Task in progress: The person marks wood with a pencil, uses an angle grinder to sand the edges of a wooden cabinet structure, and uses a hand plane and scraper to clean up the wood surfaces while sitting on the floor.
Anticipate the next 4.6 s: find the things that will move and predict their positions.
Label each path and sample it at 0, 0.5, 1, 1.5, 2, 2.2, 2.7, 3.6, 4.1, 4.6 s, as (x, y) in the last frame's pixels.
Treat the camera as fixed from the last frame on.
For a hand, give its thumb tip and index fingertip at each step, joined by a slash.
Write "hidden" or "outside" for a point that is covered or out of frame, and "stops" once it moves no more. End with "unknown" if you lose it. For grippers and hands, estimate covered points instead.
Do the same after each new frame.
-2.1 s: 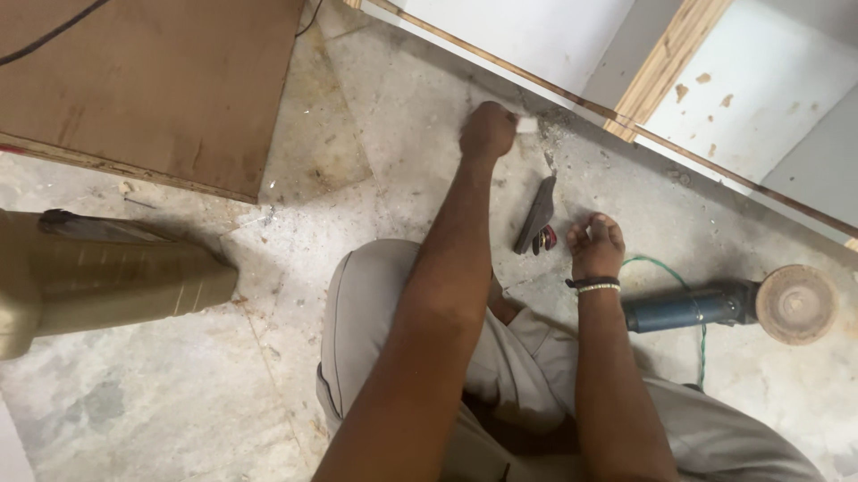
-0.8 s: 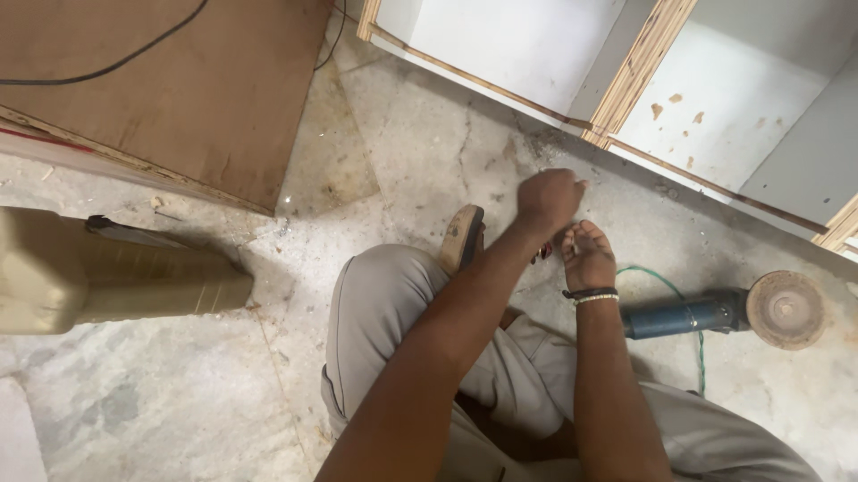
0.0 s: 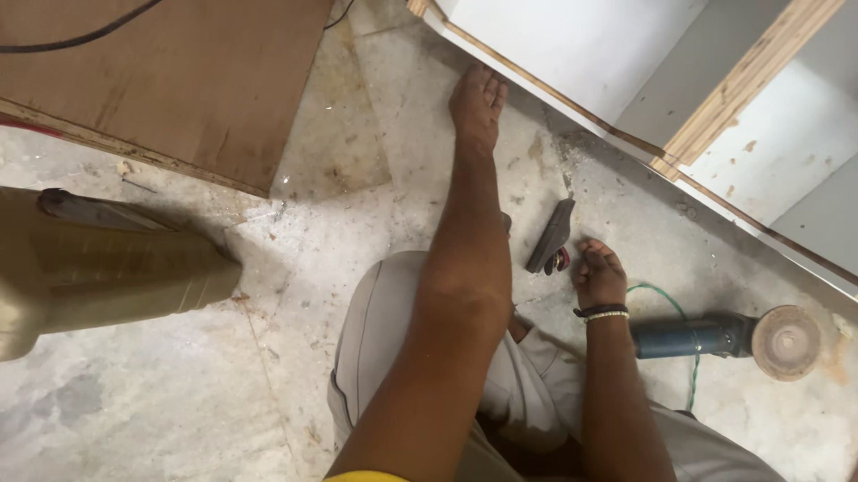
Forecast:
small white laminate piece: hidden hidden hidden hidden (536, 114) (578, 171) (605, 242) hidden hidden hidden
left hand: (475, 66)/(480, 62) (471, 73)/(481, 71) (471, 68)/(481, 63) (480, 69)/(489, 67) (522, 111)/(516, 111) (573, 178)/(565, 176) (613, 228)/(614, 225) (622, 179)/(619, 167) (548, 136)/(561, 136) (561, 139)/(561, 131)
right hand: (591, 251)/(590, 243) (591, 251)/(590, 243) (590, 254)/(586, 247) (590, 249)/(584, 243) (595, 250)/(591, 242) (616, 251)/(607, 244) (602, 252)/(600, 243) (634, 259)/(625, 253) (603, 251)/(596, 247) (603, 251)/(597, 246)

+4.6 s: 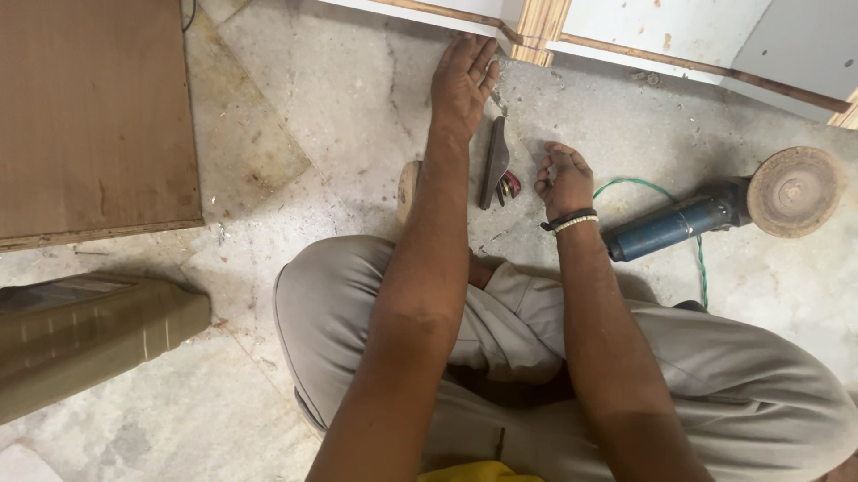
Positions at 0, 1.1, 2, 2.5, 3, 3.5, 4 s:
small white laminate piece: hidden hidden hidden (487, 47) (574, 148) (555, 95) (566, 138)
left hand: (467, 41)/(472, 30) (443, 16)/(485, 15) (465, 31)/(477, 22) (477, 46)/(484, 40) (566, 139)/(567, 136) (552, 100)/(548, 103) (565, 118)/(553, 136)
right hand: (556, 149)/(549, 147) (554, 151)/(547, 148) (553, 148)/(546, 148) (556, 148)/(548, 147) (570, 144)/(567, 139) stops

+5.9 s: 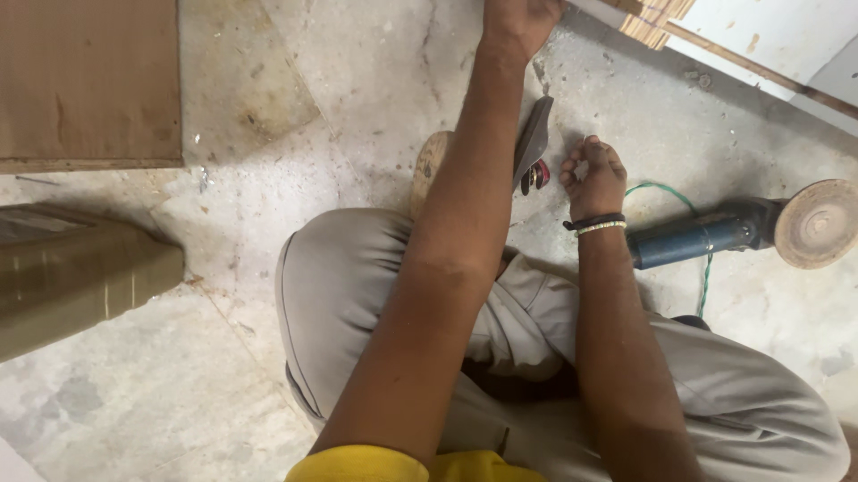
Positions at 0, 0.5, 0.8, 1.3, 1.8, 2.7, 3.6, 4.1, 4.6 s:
small white laminate piece: hidden hidden hidden hidden outside (640, 145) (596, 146) (587, 145) (586, 145)
right hand: (594, 137)/(585, 146) (594, 136)/(585, 146) (593, 136)/(584, 143) (598, 138)/(589, 143) (598, 152)/(590, 154) (645, 149)/(641, 143) (610, 142)/(613, 146) (598, 141)/(600, 145) (595, 142)/(597, 145)

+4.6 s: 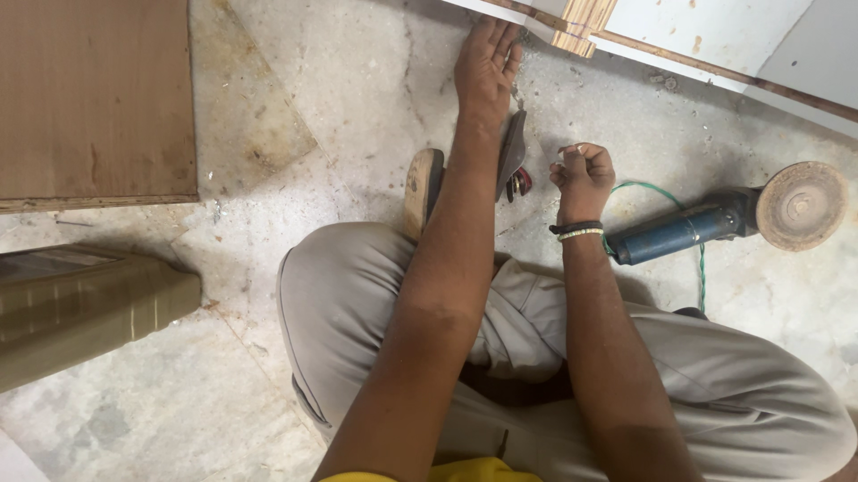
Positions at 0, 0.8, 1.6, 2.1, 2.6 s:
left hand: (484, 20)/(495, 9) (491, 40)/(502, 43) (592, 132)/(591, 123) (594, 142)/(590, 147) (547, 129)/(539, 134)
right hand: (571, 150)/(573, 152) (580, 143)/(574, 146) (684, 121)/(621, 100) (755, 131)/(724, 77) (765, 141)/(740, 77)

